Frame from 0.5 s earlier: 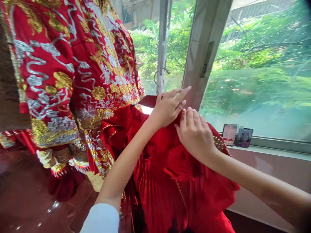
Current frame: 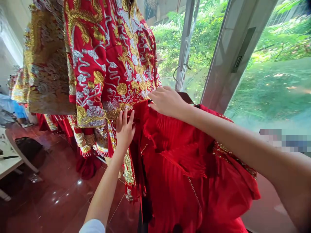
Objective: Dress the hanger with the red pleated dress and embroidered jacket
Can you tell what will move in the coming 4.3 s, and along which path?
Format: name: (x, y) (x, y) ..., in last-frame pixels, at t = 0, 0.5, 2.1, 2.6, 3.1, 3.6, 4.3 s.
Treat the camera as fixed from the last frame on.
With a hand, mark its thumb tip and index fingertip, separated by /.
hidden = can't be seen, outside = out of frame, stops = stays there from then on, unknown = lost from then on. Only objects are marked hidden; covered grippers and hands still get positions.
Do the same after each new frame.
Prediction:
red pleated garment with gold embroidered panels: (180, 165) (177, 163) (180, 165) (176, 163) (176, 164) (181, 167) (184, 154)
dark brown clothes hanger: (184, 98) (182, 97) (182, 97) (177, 96) (179, 96) (177, 97) (180, 96)
left hand: (132, 126)/(134, 113) (134, 129)/(137, 121) (200, 133)/(194, 140) (173, 136)/(164, 142) unknown
right hand: (152, 104)/(152, 102) (149, 102)/(150, 103) (188, 122)/(187, 129) (179, 97)/(184, 101) (180, 97)/(190, 100) (186, 96)/(190, 99) (214, 84)/(215, 98)

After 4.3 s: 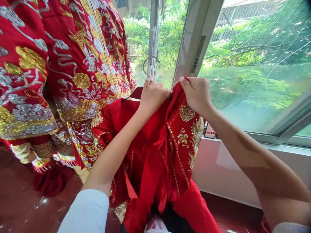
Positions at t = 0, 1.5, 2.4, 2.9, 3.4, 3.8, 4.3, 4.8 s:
red pleated garment with gold embroidered panels: (155, 152) (147, 150) (147, 147) (148, 147) (148, 148) (150, 150) stops
left hand: (168, 91)/(164, 96) (94, 172)/(92, 168) (138, 169)/(140, 169) (135, 156)/(133, 153) (141, 171)/(139, 171) (142, 179)/(143, 180) (136, 184)/(139, 187) (136, 177)/(132, 170)
right hand: (177, 82)/(178, 96) (150, 160)/(149, 165) (153, 163)/(152, 166) (186, 198)/(185, 179) (165, 182)/(158, 178) (142, 179)/(141, 181) (140, 181)/(140, 185) (140, 167)/(138, 175)

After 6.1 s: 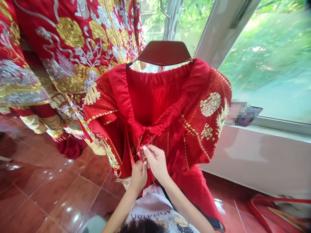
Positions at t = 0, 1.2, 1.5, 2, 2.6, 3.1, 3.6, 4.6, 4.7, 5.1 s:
red pleated garment with gold embroidered panels: (156, 129) (154, 128) (153, 129) (156, 134) (155, 142) (156, 139) (156, 142) (156, 138) stops
left hand: (145, 161)/(148, 169) (146, 147)/(141, 145) (116, 145)/(118, 148) (143, 147)/(149, 141) (85, 114)/(85, 123) (150, 122)/(143, 117) (156, 106)/(159, 108) (146, 57)/(142, 68) (165, 70)/(156, 82) (155, 85)/(151, 91)
right hand: (143, 147)/(143, 155) (143, 153)/(144, 156) (146, 153)/(146, 156) (149, 155)/(148, 158) (198, 115)/(195, 118) (167, 119)/(167, 121) (169, 109)/(169, 111) (168, 71)/(158, 75) (164, 73)/(157, 81) (163, 78)/(155, 85)

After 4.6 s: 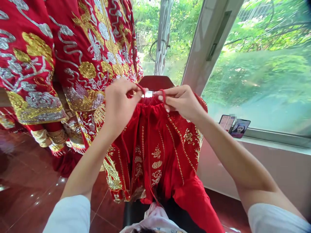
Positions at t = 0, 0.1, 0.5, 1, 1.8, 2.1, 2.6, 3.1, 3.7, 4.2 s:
left hand: (142, 90)/(140, 96) (155, 97)/(150, 105) (150, 106)/(147, 111) (132, 103)/(129, 109) (128, 99)/(132, 101) (141, 103)/(142, 103) (144, 107)/(144, 114) (138, 109)/(137, 111) (136, 106)/(132, 108) (123, 98)/(127, 100)
right hand: (158, 97)/(152, 99) (156, 98)/(151, 103) (156, 101)/(150, 106) (169, 104)/(169, 106) (166, 99)/(168, 98) (161, 104)/(157, 103) (159, 118)/(161, 129) (158, 107)/(154, 111) (164, 108)/(186, 114) (176, 97)/(173, 102)

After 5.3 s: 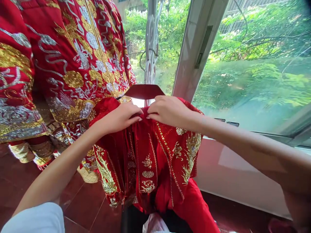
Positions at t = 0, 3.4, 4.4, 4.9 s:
red pleated garment with gold embroidered panels: (146, 154) (152, 153) (139, 162) (146, 158)
dark brown clothes hanger: (144, 91) (154, 94) (149, 92) (149, 92)
left hand: (141, 118)/(142, 120) (148, 90)/(150, 94) (110, 95)/(111, 95) (116, 98)/(114, 105)
right hand: (150, 114)/(154, 116) (158, 92)/(154, 95) (135, 115)/(147, 119) (132, 108)/(134, 115)

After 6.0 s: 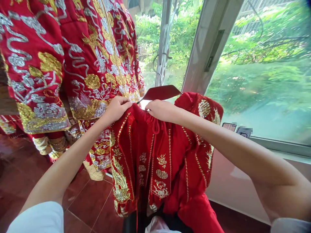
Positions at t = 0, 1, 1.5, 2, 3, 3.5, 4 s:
red pleated garment with gold embroidered panels: (160, 157) (160, 153) (159, 153) (158, 153) (159, 159) (167, 160) (159, 159)
left hand: (132, 104)/(130, 111) (146, 119)/(146, 122) (131, 112)/(126, 101) (124, 126)/(124, 130) (127, 122)/(124, 125) (141, 129)/(136, 135) (136, 94)/(134, 104)
right hand: (149, 111)/(146, 113) (172, 113)/(169, 117) (202, 115)/(204, 99) (183, 133)/(195, 114) (173, 98)/(174, 99) (176, 95)/(179, 101) (187, 102)/(180, 102)

